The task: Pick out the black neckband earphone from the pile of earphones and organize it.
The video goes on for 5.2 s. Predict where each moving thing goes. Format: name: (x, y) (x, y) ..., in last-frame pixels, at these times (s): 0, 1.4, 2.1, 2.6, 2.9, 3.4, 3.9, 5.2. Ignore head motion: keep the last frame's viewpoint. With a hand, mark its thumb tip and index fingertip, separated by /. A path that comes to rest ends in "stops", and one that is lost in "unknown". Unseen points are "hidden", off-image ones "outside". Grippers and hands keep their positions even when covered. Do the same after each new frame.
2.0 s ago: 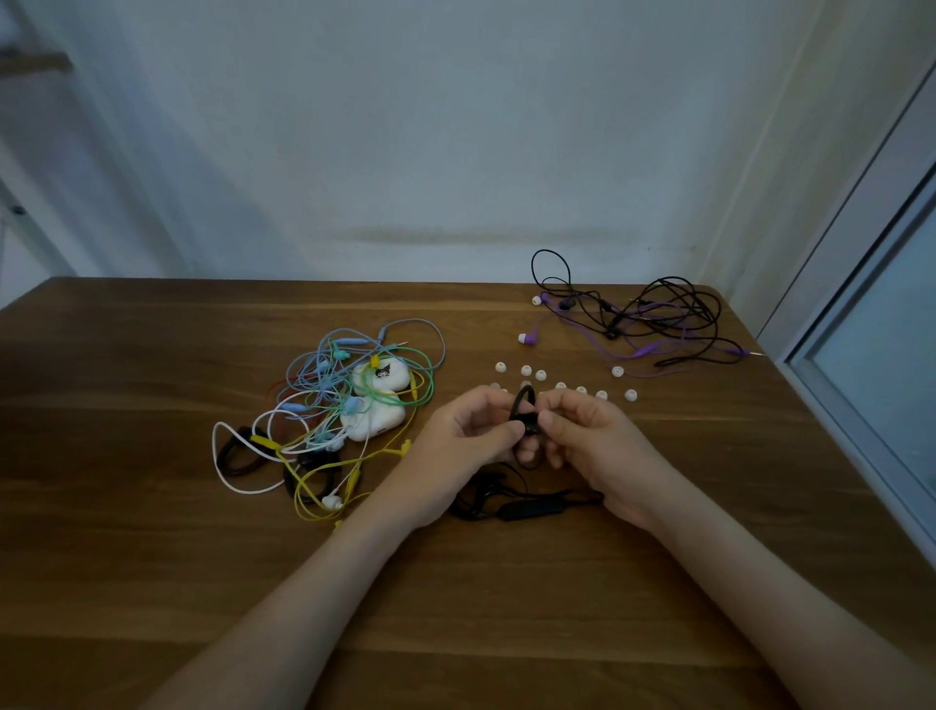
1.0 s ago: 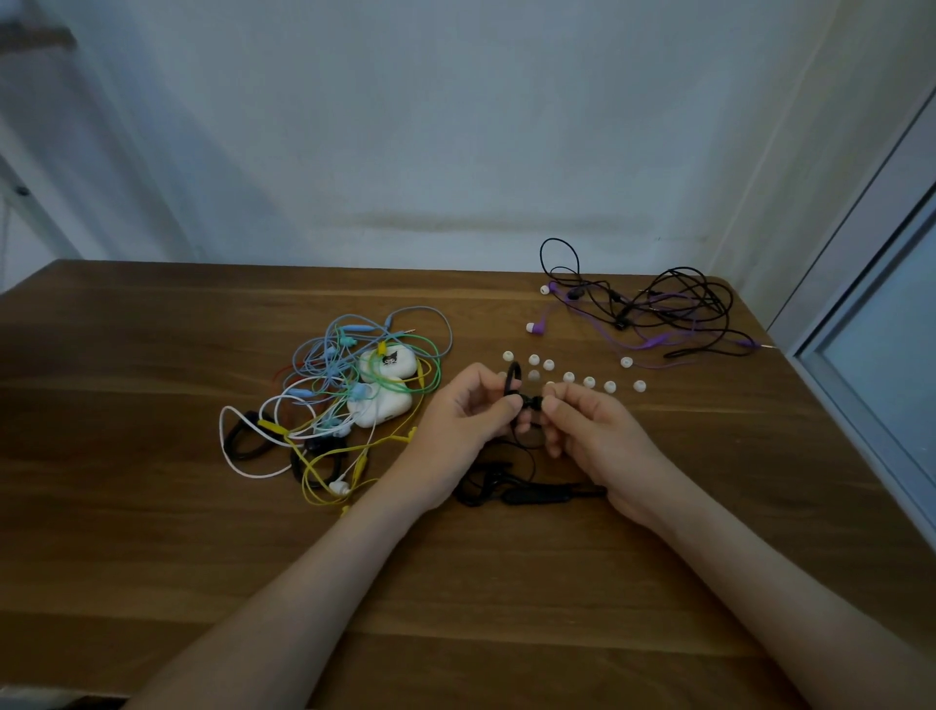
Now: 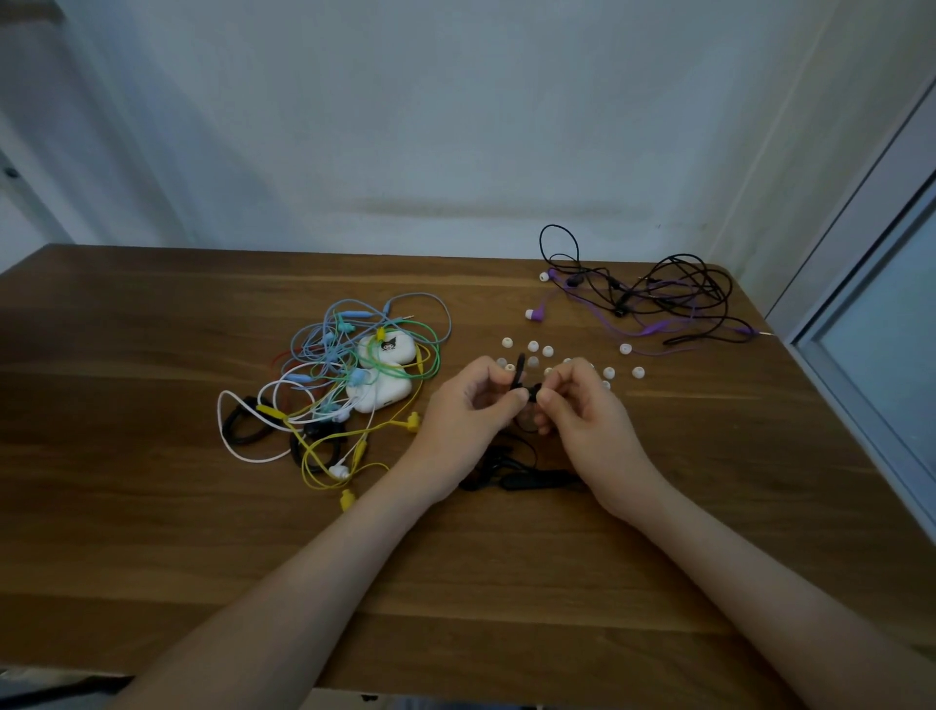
black neckband earphone: (512, 457) (487, 440) (485, 436) (485, 435) (484, 434) (449, 447) (479, 457) (546, 452)
left hand: (522, 395)/(517, 394) (473, 355)/(499, 349) (450, 334)/(488, 345) (463, 346)/(487, 346) (466, 350)/(486, 351) (446, 323)/(463, 354) (437, 373)/(450, 407) (534, 379)/(553, 415)
right hand: (539, 392)/(537, 391) (544, 398)/(534, 395) (539, 401)/(527, 389) (542, 393)/(529, 388) (537, 402)/(534, 399) (472, 434)/(439, 420) (499, 436)/(481, 409) (556, 418)/(528, 400)

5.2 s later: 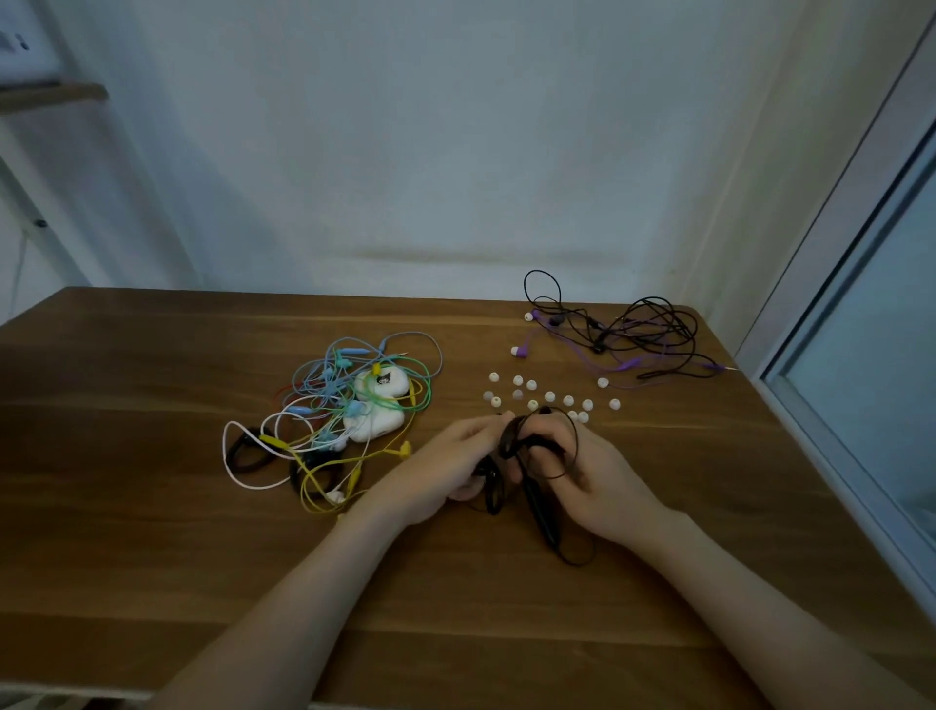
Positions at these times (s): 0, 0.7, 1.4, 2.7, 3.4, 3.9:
left hand: (515, 410)/(532, 442) (523, 429)/(520, 442) (523, 440)/(530, 412) (530, 460)/(533, 441) (523, 439)/(532, 438) (524, 431)/(530, 445)
right hand: (535, 444)/(509, 428) (531, 446)/(530, 445) (567, 407)/(551, 403) (534, 435)/(532, 420) (535, 437)/(527, 439) (535, 435)/(533, 443)

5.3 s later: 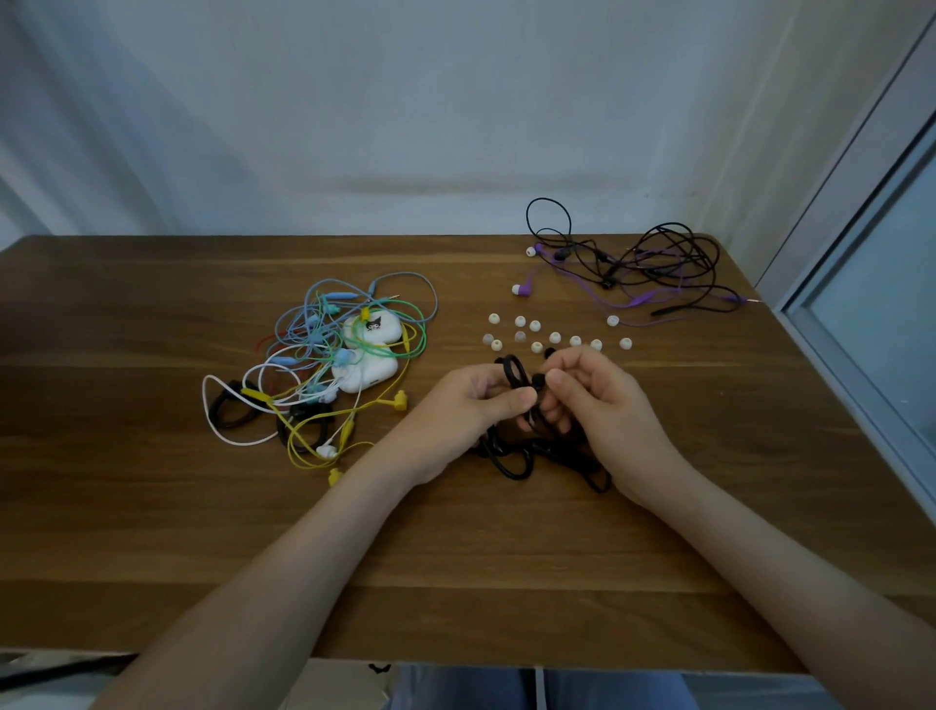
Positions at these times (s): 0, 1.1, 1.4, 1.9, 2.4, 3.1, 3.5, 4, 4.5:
black neckband earphone: (534, 436) (531, 435) (532, 438) (531, 440) (530, 430) (526, 444) (517, 452) (572, 392) (701, 173)
left hand: (534, 392)/(548, 395) (528, 382)/(536, 381) (531, 386)/(533, 387) (533, 392)/(532, 393) (528, 392)/(540, 395) (530, 373)/(531, 396) (517, 364)/(528, 379) (586, 316)/(585, 336) (666, 137)/(668, 150)
right hand: (547, 374)/(534, 373) (546, 372)/(533, 380) (542, 379)/(533, 388) (538, 386)/(529, 395) (539, 386)/(534, 388) (533, 399)/(538, 345) (526, 456)/(516, 422) (576, 410)/(566, 369) (722, 156)/(722, 146)

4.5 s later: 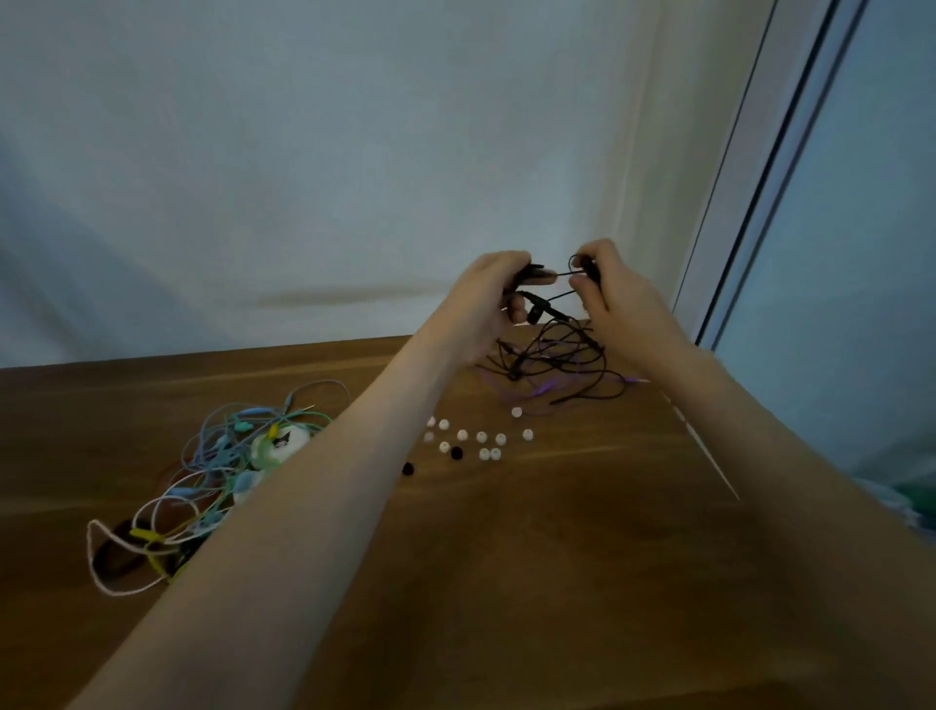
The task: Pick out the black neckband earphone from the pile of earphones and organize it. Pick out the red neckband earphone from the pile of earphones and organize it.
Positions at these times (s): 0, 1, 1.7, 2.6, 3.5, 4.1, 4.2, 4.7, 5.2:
black neckband earphone: (548, 293) (521, 354) (538, 369) stops
red neckband earphone with black ear hooks: (139, 553) (139, 553) (139, 553) (139, 553) (171, 547) (139, 521) (108, 516) (44, 407) (91, 388)
white wired earphone: (135, 553) (135, 553) (135, 553) (135, 553) (135, 553) (135, 553) (86, 587) hidden hidden
yellow wired earphone: (158, 545) (158, 545) (158, 545) (158, 545) (158, 545) (158, 545) (129, 633) (198, 586) (198, 586)
left hand: (523, 260)/(528, 270) (498, 326)/(493, 336) (218, 477)/(179, 437) (199, 455)/(216, 430) (144, 537)/(58, 506) (104, 525)/(127, 524) (101, 512)/(137, 501) (37, 358)/(39, 347) (7, 393)/(17, 343)
right hand: (572, 272)/(574, 262) (553, 343)/(553, 311) (243, 526)/(250, 470) (170, 542)/(181, 425) (152, 540)/(95, 553) (183, 490)/(177, 431) (149, 491)/(166, 407) (104, 422)/(96, 459) (134, 372)/(139, 420)

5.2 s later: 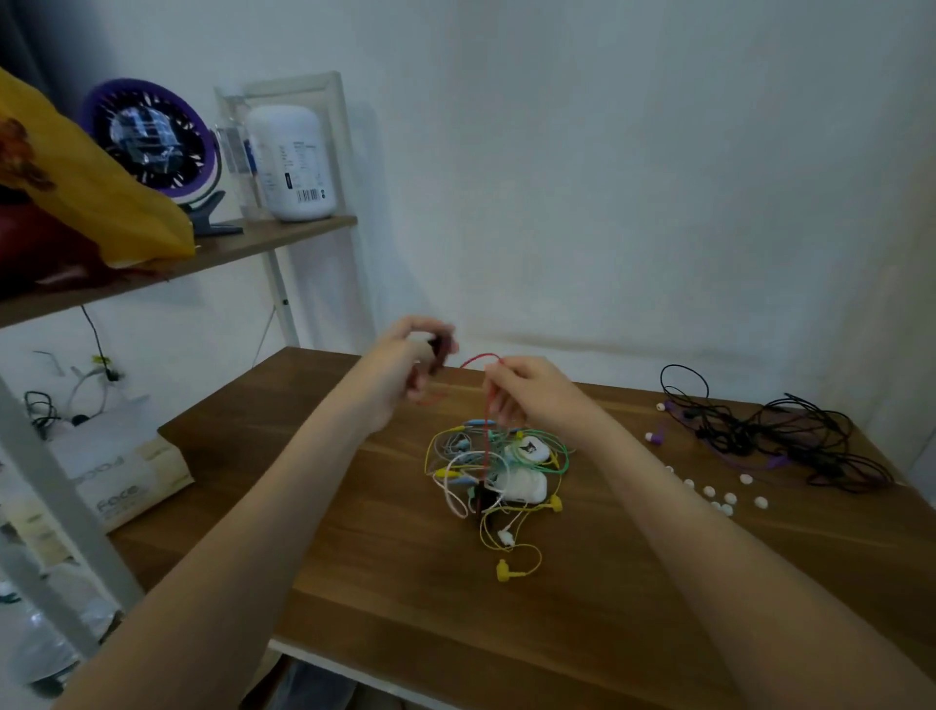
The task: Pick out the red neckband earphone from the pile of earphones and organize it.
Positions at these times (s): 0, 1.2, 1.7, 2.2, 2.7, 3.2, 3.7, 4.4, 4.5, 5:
red neckband earphone with black ear hooks: (474, 369) (464, 368) (444, 379) (473, 394) (488, 402) (500, 394) (502, 376) (567, 456) (599, 475) (633, 546)
white wired earphone: (462, 490) (462, 490) (462, 490) (462, 490) (462, 490) (504, 468) (452, 513) stops
left hand: (426, 362)/(443, 333) (472, 346)/(473, 362) (444, 358)/(447, 370) (469, 405)/(474, 416) (483, 418)/(489, 428) (496, 385)/(501, 411) (511, 383)/(509, 403) (559, 399)/(560, 447) (593, 427)/(588, 470) (618, 500)/(613, 531)
right hand: (489, 365)/(486, 398) (485, 430)/(471, 423) (486, 433)/(475, 421) (516, 383)/(505, 381) (526, 386)/(534, 389) (521, 393)/(521, 401) (517, 390)/(510, 375) (604, 426)/(570, 407) (626, 447)/(591, 431) (695, 552)/(641, 522)

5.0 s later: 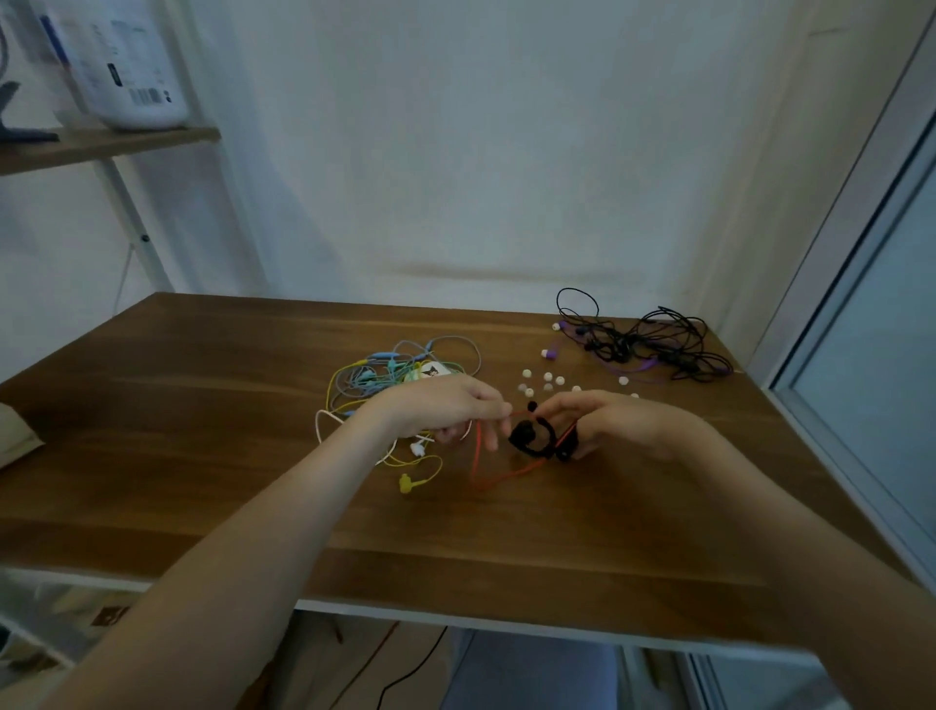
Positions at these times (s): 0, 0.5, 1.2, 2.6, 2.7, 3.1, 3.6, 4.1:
red neckband earphone with black ear hooks: (526, 447) (518, 471) (522, 461) (544, 459) stops
black ear tip: hidden hidden (577, 400) (565, 376) (552, 384) (547, 390) (543, 401) (540, 402)
left hand: (510, 405)/(505, 433) (479, 429)/(486, 428) (526, 407)/(527, 416) (531, 394)/(539, 393) (529, 388)/(534, 393) (526, 385)/(537, 391) (531, 395)/(542, 404) (529, 397)/(535, 408)
right hand: (575, 442)/(532, 425) (569, 395)/(552, 391) (581, 401)/(571, 392) (567, 379)/(567, 363) (554, 388)/(553, 375) (551, 391)/(546, 379) (547, 396)/(532, 395) (542, 397)/(530, 402)

